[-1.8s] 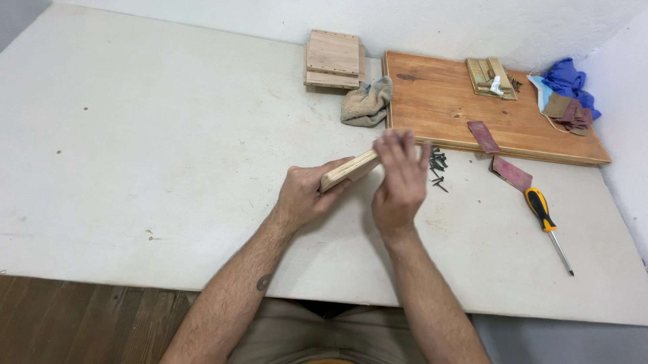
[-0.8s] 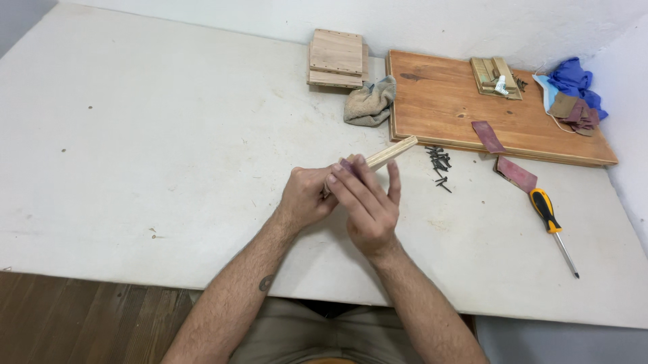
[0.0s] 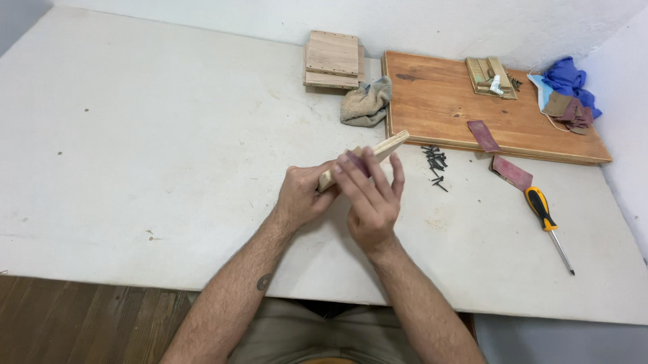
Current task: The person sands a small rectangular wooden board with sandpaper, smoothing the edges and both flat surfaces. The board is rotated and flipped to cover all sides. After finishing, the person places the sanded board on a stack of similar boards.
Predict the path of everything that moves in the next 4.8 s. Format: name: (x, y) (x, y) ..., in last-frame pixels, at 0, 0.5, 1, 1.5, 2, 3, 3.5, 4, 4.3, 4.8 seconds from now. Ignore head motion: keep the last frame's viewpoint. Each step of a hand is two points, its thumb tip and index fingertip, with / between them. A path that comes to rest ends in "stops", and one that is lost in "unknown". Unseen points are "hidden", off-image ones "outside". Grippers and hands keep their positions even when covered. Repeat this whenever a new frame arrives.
small folded maroon sandpaper: (354, 160) (364, 155) (389, 145) (399, 139) (388, 141) (346, 157) (362, 156) (388, 141) (349, 155) (358, 157)
right hand: (347, 180)/(328, 168) (354, 173)/(337, 161) (388, 156)/(373, 139) (405, 146)/(391, 130) (389, 151)/(382, 130) (340, 179)/(322, 168) (349, 170)/(336, 158) (385, 151)/(371, 137) (335, 175)/(323, 165) (350, 165)/(342, 152)

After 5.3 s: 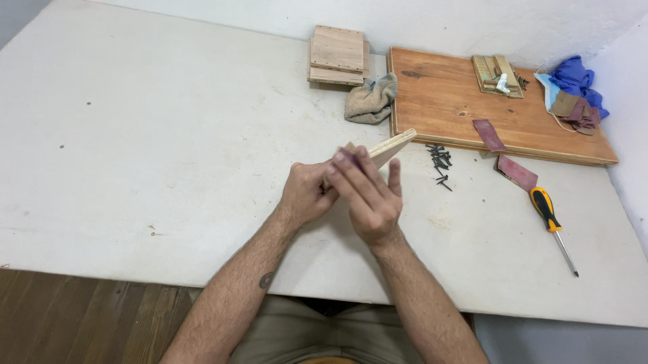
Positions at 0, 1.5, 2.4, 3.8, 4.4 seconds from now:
small rectangular wooden board: (371, 159) (356, 163) stops
small folded maroon sandpaper: (348, 155) (409, 141) (403, 138) stops
left hand: (346, 178)/(338, 185) (348, 166)/(343, 157) (347, 167)/(342, 159) (346, 164)/(342, 156) (343, 166)/(337, 159)
right hand: (339, 175)/(323, 167) (415, 150)/(409, 127) (410, 149)/(405, 125) (409, 146)/(405, 124) (411, 147)/(414, 124)

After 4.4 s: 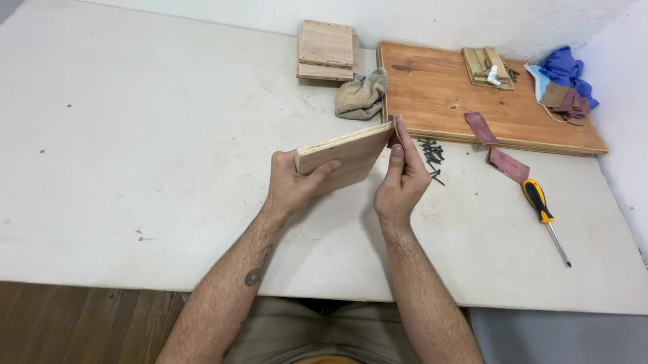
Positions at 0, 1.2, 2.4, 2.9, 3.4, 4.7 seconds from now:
small rectangular wooden board: (345, 160) (340, 157) (346, 149) (360, 156) (362, 156) (353, 158)
small folded maroon sandpaper: (395, 129) (360, 125) (389, 136) (332, 150) (328, 150) (354, 136)
left hand: (333, 164)/(327, 157) (333, 160)/(326, 155) (328, 169)/(324, 156) (327, 175)/(329, 167) (323, 175)/(322, 176) (327, 174)/(326, 165)
right hand: (400, 143)/(403, 119) (352, 148)/(343, 126) (394, 147)/(389, 133) (321, 168)/(309, 156) (322, 170)/(308, 155) (353, 154)/(342, 136)

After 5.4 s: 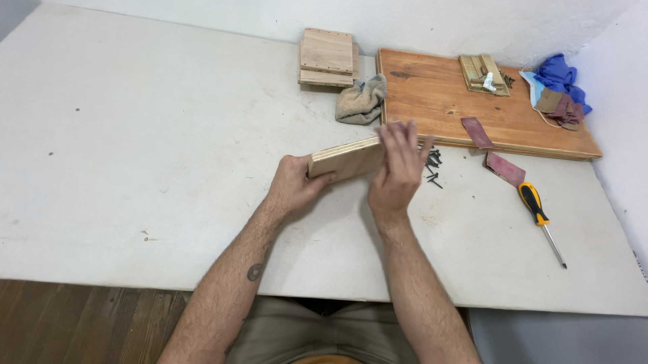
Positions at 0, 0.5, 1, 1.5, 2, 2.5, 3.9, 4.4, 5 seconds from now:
small rectangular wooden board: (357, 159) (357, 158) (358, 159) (357, 157) (342, 151) (324, 164) (330, 170) stops
small folded maroon sandpaper: (393, 131) (399, 128) (401, 129) (394, 128) (388, 135) (340, 186) (358, 164) (350, 171) (328, 195)
left hand: (331, 176)/(329, 164) (332, 176)/(330, 163) (330, 175)/(330, 165) (328, 176)/(327, 165) (332, 162)/(322, 149) (300, 151)/(291, 136) (290, 131)/(305, 139) stops
right hand: (386, 145)/(380, 125) (394, 143)/(385, 123) (396, 142)/(388, 122) (389, 143)/(383, 121) (384, 144)/(376, 131) (345, 199)/(336, 197) (360, 171)/(355, 166) (349, 182)/(343, 178) (328, 212)/(323, 209)

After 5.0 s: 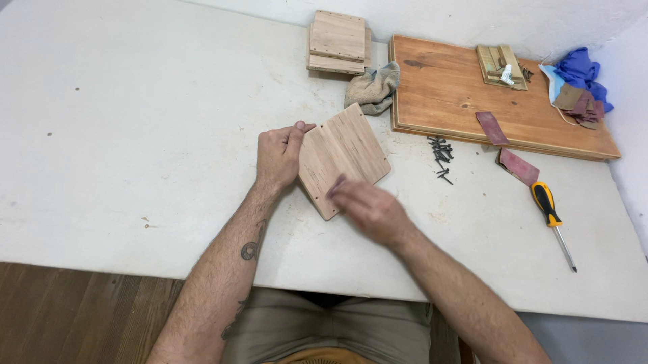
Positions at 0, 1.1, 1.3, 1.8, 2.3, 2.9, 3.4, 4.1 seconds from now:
small folded maroon sandpaper: (336, 187) (345, 185) (357, 169) (361, 150) (363, 142) (315, 167) (356, 119) (362, 116)
left hand: (299, 117)/(313, 128) (295, 117)/(313, 127) (291, 118)/(313, 127) (291, 119)/(314, 127) (286, 118)/(312, 127) (272, 120)/(315, 127) stops
right hand: (336, 205)/(330, 202) (342, 198)/(336, 194) (353, 184)/(349, 180) (366, 159)/(359, 155) (365, 152)/(357, 147) (313, 204)/(307, 180) (338, 173)/(364, 113) (341, 164)/(369, 110)

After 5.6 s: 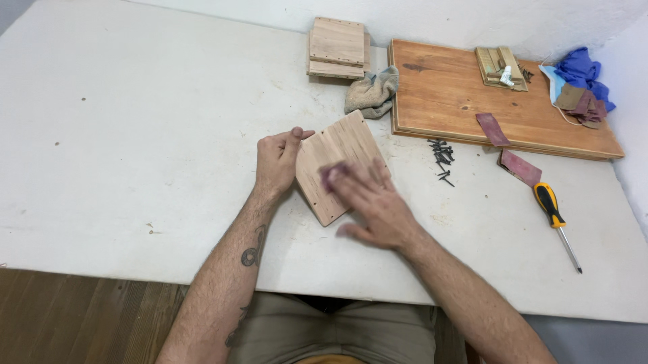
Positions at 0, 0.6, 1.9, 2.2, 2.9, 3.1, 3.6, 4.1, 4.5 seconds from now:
small rectangular wooden board: (341, 167) (339, 167) (340, 166) (341, 167) (353, 157) (368, 163) (373, 163) (325, 101) (330, 52)
small folded maroon sandpaper: (332, 176) (371, 172) (364, 185) (373, 177) (387, 157) (405, 129) (436, 125) (384, 178) (354, 189)
left hand: (294, 124)/(312, 134) (307, 136)/(310, 132) (307, 133)/(311, 131) (307, 133)/(311, 133) (338, 168)/(325, 116) (353, 174)/(345, 125) (350, 172)/(339, 171) (296, 117)/(304, 125) (313, 60)/(317, 76)
right hand: (335, 234)/(325, 178) (357, 210)/(364, 177) (356, 207)/(358, 193) (367, 197)/(367, 185) (400, 150)/(390, 148) (416, 136)/(404, 129) (448, 126)/(440, 121) (395, 168)/(386, 163) (358, 180)/(350, 176)

